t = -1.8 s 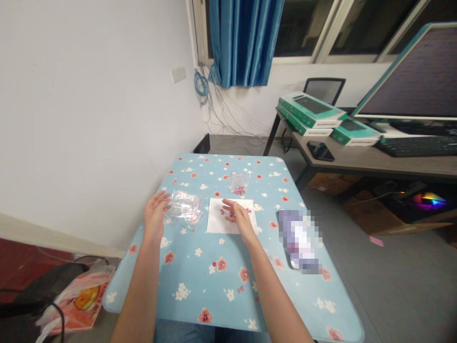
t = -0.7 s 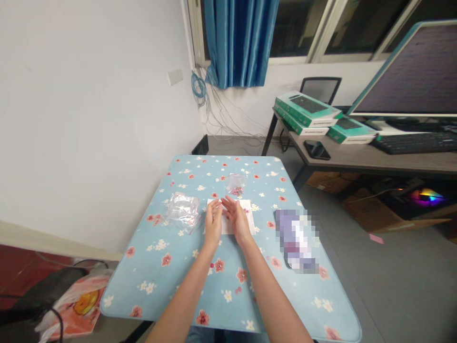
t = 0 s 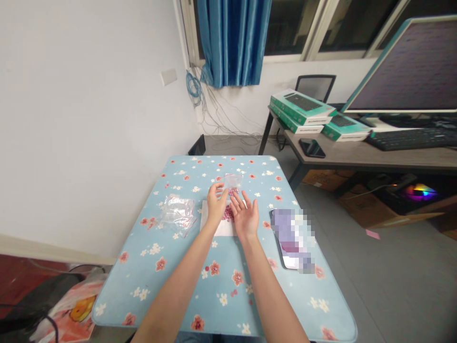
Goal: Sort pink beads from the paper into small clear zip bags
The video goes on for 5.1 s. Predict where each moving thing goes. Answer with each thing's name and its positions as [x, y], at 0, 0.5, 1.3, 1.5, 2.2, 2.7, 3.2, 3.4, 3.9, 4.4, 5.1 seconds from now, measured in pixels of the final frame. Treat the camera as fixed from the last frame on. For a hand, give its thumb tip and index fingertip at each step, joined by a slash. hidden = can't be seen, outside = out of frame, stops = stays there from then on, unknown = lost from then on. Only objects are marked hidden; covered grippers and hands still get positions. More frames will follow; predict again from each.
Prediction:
small clear zip bag: [232, 185] [232, 185] [218, 201] [217, 204] [217, 208] stops
left hand: [227, 191]/[225, 186] [234, 193]/[233, 189] [206, 196]/[206, 198] [207, 199]/[204, 198] [220, 210]/[217, 207] [217, 209]/[219, 209] [221, 212]/[222, 212] [215, 210]/[217, 211] [217, 211]/[219, 211] [213, 208]/[213, 201] [209, 207]/[208, 199]
right hand: [255, 199]/[241, 190] [269, 199]/[255, 191] [231, 204]/[228, 205] [229, 206]/[227, 210] [220, 212]/[222, 217] [218, 213]/[219, 217] [224, 210]/[222, 214] [225, 212]/[223, 216] [224, 212]/[221, 203] [228, 208]/[225, 203] [228, 209]/[222, 209]

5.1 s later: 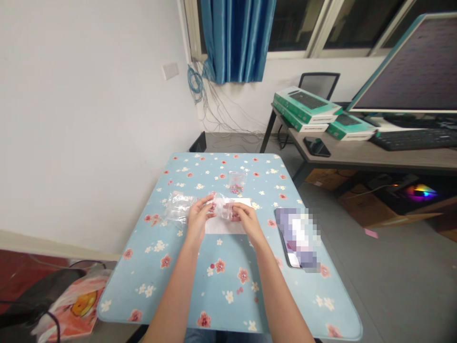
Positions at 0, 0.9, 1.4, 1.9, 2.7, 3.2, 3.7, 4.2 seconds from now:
small clear zip bag: [223, 207] [225, 202] [222, 206] [218, 207] [216, 206] [195, 201] [181, 193] [185, 205]
left hand: [214, 204]/[213, 197] [216, 203]/[214, 194] [217, 205]/[212, 195] [213, 203]/[207, 193] [208, 202]/[201, 190] [191, 197]/[182, 185] [172, 190]/[168, 180] [191, 206]/[192, 194]
right hand: [233, 207]/[227, 207] [237, 202]/[234, 202] [233, 204]/[230, 203] [230, 205]/[226, 207] [230, 206]/[229, 209] [237, 202]/[237, 207] [242, 201]/[241, 204] [244, 200]/[243, 205]

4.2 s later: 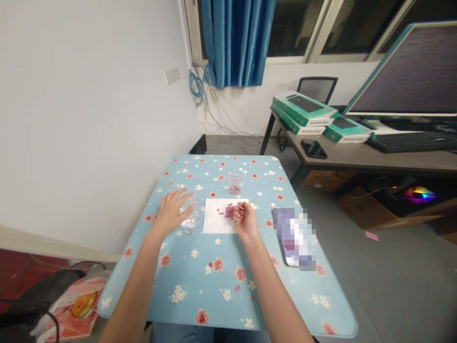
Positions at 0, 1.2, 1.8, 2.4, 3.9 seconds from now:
left hand: [190, 206]/[191, 195] [175, 225]/[167, 217] [174, 227]/[170, 222] [172, 231]/[163, 223] [229, 190]/[229, 184]
right hand: [242, 200]/[241, 205] [230, 200]/[232, 205] [230, 200]/[232, 203] [199, 215]/[200, 208] [259, 195]/[255, 195]

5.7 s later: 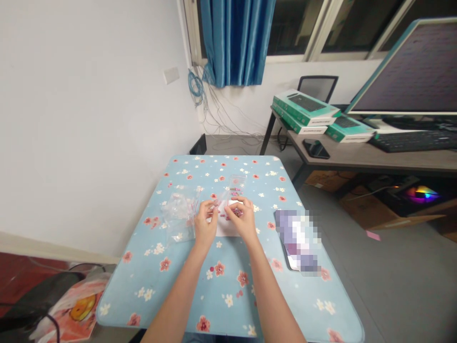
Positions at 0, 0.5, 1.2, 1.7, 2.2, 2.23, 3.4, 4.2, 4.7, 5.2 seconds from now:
left hand: [217, 209]/[214, 204] [221, 209]/[213, 204] [221, 209]/[213, 203] [221, 212]/[214, 202] [219, 212]/[211, 203] [219, 212]/[211, 203] [216, 210]/[209, 205] [210, 204]/[205, 202] [210, 204]/[209, 208] [213, 208]/[213, 208]
right hand: [226, 207]/[226, 213] [220, 212]/[220, 215] [220, 212]/[221, 215] [220, 214]/[221, 216] [221, 213]/[220, 214] [221, 213]/[220, 215] [218, 217]/[214, 207] [232, 205]/[231, 207] [227, 203]/[229, 210] [227, 203]/[223, 209]

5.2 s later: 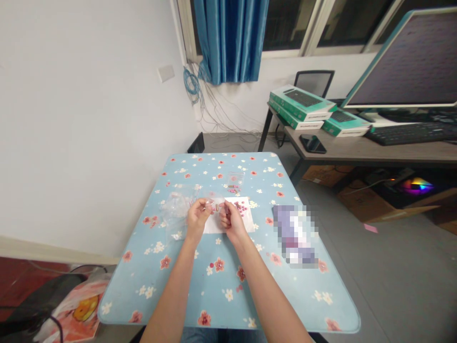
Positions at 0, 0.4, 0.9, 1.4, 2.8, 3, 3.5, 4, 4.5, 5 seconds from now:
small clear zip bag: [216, 203] [216, 203] [218, 204] [217, 204] [199, 195] [184, 197] [179, 206] stops
left hand: [211, 205]/[211, 205] [209, 203]/[212, 211] [210, 205]/[214, 210] [206, 200]/[208, 204] [190, 195]/[192, 196] [176, 192]/[174, 190] [168, 202]/[161, 196] [219, 192]/[221, 187] [236, 190]/[234, 189] [233, 181]/[233, 183]
right hand: [225, 200]/[222, 206] [225, 200]/[222, 206] [227, 201]/[228, 210] [229, 200]/[230, 210] [224, 204]/[224, 204] [218, 206]/[217, 210] [216, 208]/[215, 212] [243, 196]/[240, 201] [257, 194]/[251, 199] [256, 193]/[250, 197]

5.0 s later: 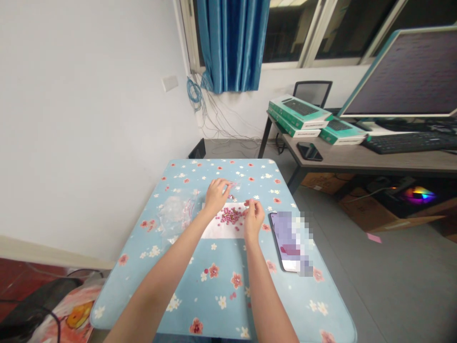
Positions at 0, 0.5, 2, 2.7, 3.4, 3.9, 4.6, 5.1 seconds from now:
small clear zip bag: [231, 191] [218, 204] [217, 212] [215, 211] [214, 212] [213, 210] stops
left hand: [229, 187]/[230, 188] [204, 198]/[202, 200] [219, 213]/[215, 211] [215, 215]/[211, 211] [214, 212]/[209, 207] [210, 207]/[209, 203] stops
right hand: [251, 199]/[246, 203] [229, 205]/[225, 209] [221, 210]/[221, 214] [219, 213]/[217, 218] [223, 212]/[219, 211] [218, 210]/[220, 212] [222, 207]/[218, 211] [229, 202]/[224, 206]

